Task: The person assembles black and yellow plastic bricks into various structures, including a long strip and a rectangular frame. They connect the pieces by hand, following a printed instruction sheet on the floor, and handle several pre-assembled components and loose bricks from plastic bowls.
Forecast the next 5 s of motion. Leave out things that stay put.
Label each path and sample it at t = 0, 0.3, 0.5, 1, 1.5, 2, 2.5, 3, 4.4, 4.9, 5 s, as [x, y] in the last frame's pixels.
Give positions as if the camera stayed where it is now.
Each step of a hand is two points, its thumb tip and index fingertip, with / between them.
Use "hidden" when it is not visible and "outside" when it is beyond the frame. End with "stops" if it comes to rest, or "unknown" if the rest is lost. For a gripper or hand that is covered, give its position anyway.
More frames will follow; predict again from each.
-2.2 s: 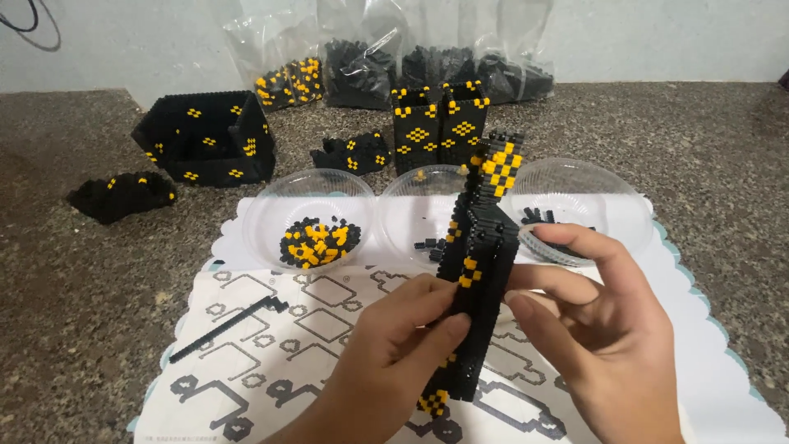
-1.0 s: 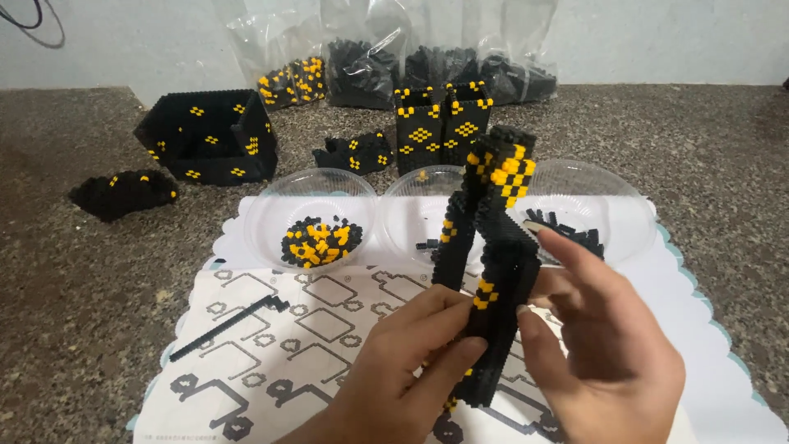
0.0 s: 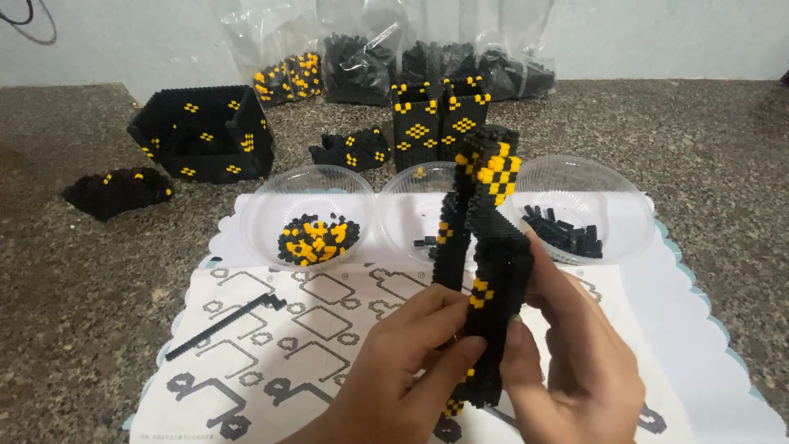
black and yellow brick frame with ring ends: [477, 265] [477, 267] [478, 267] [475, 269] [469, 274] [464, 272] [461, 273] [468, 278] [484, 273] stops
thin black rectangular brick frame: [512, 302] [510, 307] [512, 307] [507, 309] [502, 310] [500, 312] [494, 319] [499, 323] [510, 332] [520, 343] [525, 344]
left hand: [478, 337]/[482, 351] [478, 343]/[498, 340] [478, 341]/[501, 337] [476, 341]/[492, 295] [470, 337]/[502, 312] [467, 333]/[492, 309] [462, 326]/[459, 350] [464, 330]/[473, 348] [474, 343]/[484, 343] [486, 356]/[499, 341] [491, 357]/[505, 346]
right hand: [512, 319]/[530, 244] [511, 322]/[532, 242] [514, 323]/[535, 241] [510, 317]/[519, 240] [509, 320]/[521, 244] [505, 325]/[516, 258] [500, 337]/[545, 230] [506, 337]/[510, 247] [528, 325]/[528, 271] [540, 324]/[532, 289] [541, 328]/[537, 293]

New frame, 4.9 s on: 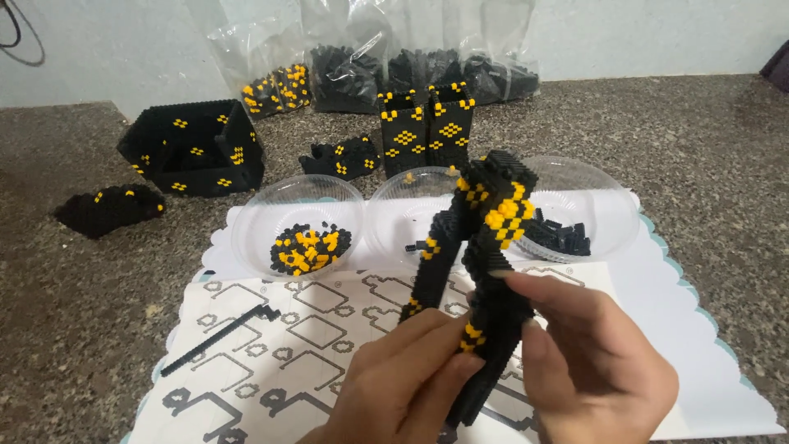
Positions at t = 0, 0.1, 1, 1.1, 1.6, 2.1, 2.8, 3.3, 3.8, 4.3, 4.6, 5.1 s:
black and yellow brick frame with ring ends: [471, 274] [472, 274] [497, 261] [498, 262] [495, 266] [492, 266] [503, 263] [506, 266] [511, 282] [444, 216] [371, 265] [336, 319]
thin black rectangular brick frame: [505, 343] [510, 343] [520, 351] [523, 351] [522, 352] [525, 335] [509, 320] [508, 316] [482, 237] [529, 260] [604, 232] [607, 253]
left hand: [471, 357]/[485, 342] [476, 358]/[490, 346] [469, 360]/[482, 306] [467, 363]/[481, 308] [476, 361]/[483, 312] [480, 360]/[486, 308] [467, 344]/[478, 305] [464, 339]/[479, 309] [446, 338]/[480, 301] [411, 317]/[420, 276] [375, 343]/[385, 300] [325, 359]/[346, 321]
right hand: [524, 323]/[516, 289] [526, 327]/[521, 293] [557, 337]/[530, 298] [558, 341]/[528, 299] [554, 341]/[532, 294] [561, 332]/[560, 252] [540, 338]/[511, 281] [551, 329]/[541, 337] [515, 343]/[510, 283] [596, 286]/[531, 245] [743, 277]/[674, 211] [731, 310]/[678, 245]

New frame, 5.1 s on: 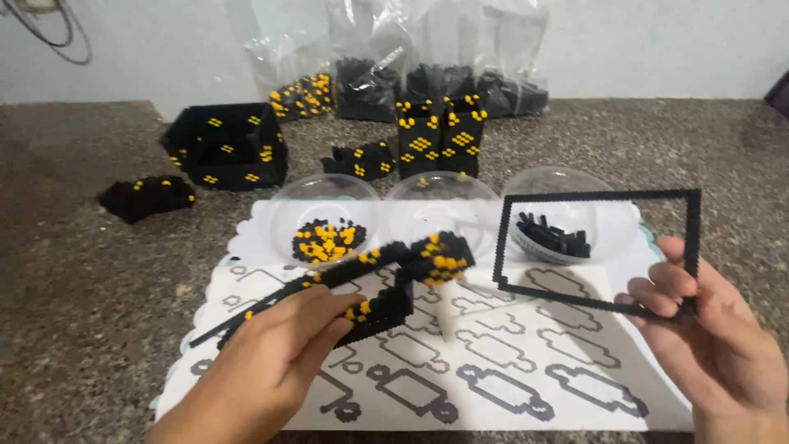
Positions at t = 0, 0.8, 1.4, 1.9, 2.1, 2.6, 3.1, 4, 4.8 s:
black and yellow brick frame with ring ends: [351, 294] [343, 294] [344, 342] [320, 336] [314, 326] stops
thin black rectangular brick frame: [598, 250] [594, 247] [569, 248] [539, 256] [520, 270] [462, 229] [433, 203] [452, 210] [493, 197]
left hand: [341, 327]/[359, 298] [343, 313]/[364, 292] [353, 373]/[379, 339] [332, 367]/[356, 334] [372, 336]/[368, 293] [370, 226]/[399, 229] [365, 220]/[384, 215] [378, 229]/[385, 225] unknown
right hand: [704, 301]/[662, 246] [689, 297]/[661, 246] [669, 304]/[639, 254] [632, 315]/[599, 260] [616, 319]/[582, 271] [540, 265]/[520, 230] [501, 244]/[488, 205] [531, 250]/[509, 250] [552, 247]/[542, 242]

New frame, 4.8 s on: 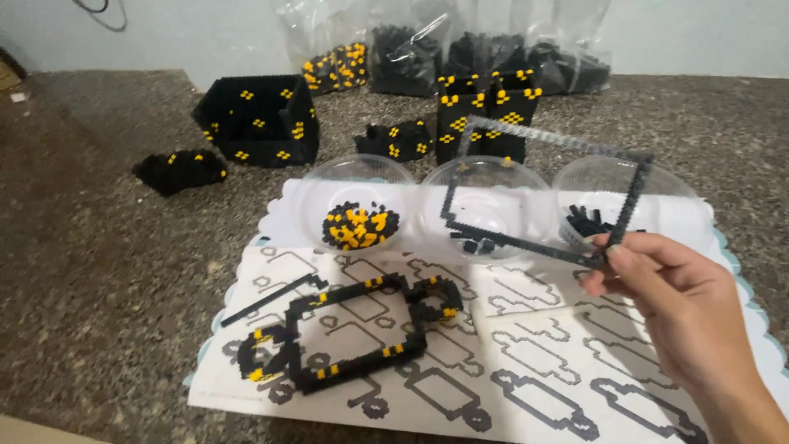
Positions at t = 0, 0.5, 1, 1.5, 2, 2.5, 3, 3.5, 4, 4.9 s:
thin black rectangular brick frame: [546, 192] [548, 195] [547, 192] [554, 189] [550, 192] [549, 185] [610, 150] [678, 125] [681, 125] [695, 117]
large black brick box with yellow dots: [258, 120] [258, 120] [258, 120] [254, 121] [257, 120] [246, 123] [299, 91] [506, 335] [642, 395] [639, 357]
right hand: [615, 255]/[601, 247] [618, 257]/[605, 250] [617, 256]/[605, 251] [619, 249]/[605, 243] [621, 252]/[605, 245] [618, 246]/[603, 242] [673, 229]/[659, 215] [719, 209]/[705, 202] [721, 205]/[712, 206] [735, 205]/[729, 210]

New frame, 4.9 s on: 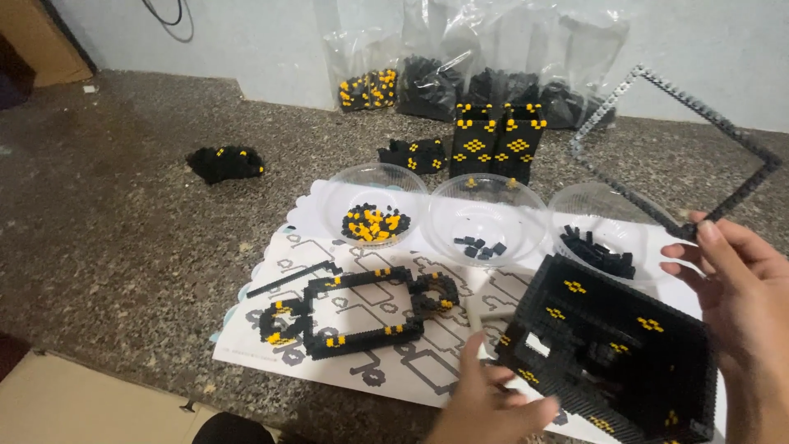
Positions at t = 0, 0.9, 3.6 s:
black and yellow brick frame with ring ends: [361, 312] [361, 312] [277, 289]
thin black rectangular brick frame: [672, 153] [658, 166] hidden
long black brick strip: [293, 277] [268, 262] hidden
left hand: [544, 392]/[483, 338] [270, 271]/[280, 249] [265, 266]/[296, 277]

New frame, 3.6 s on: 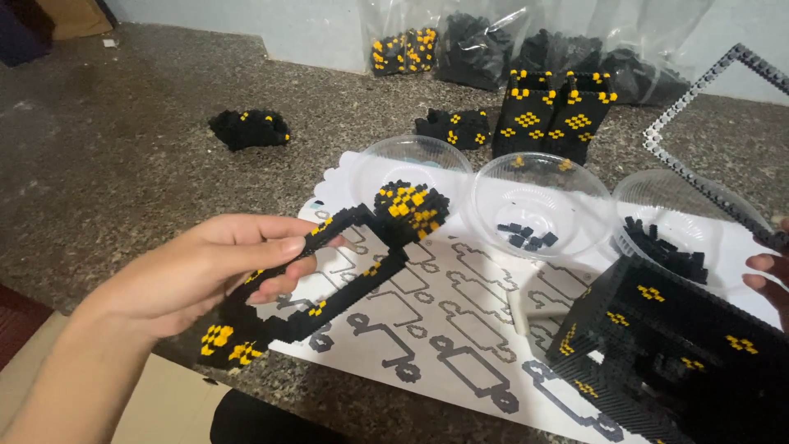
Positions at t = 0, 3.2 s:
black and yellow brick frame with ring ends: [320, 277] [241, 213]
left hand: [304, 248]/[336, 261] [268, 227]/[265, 208]

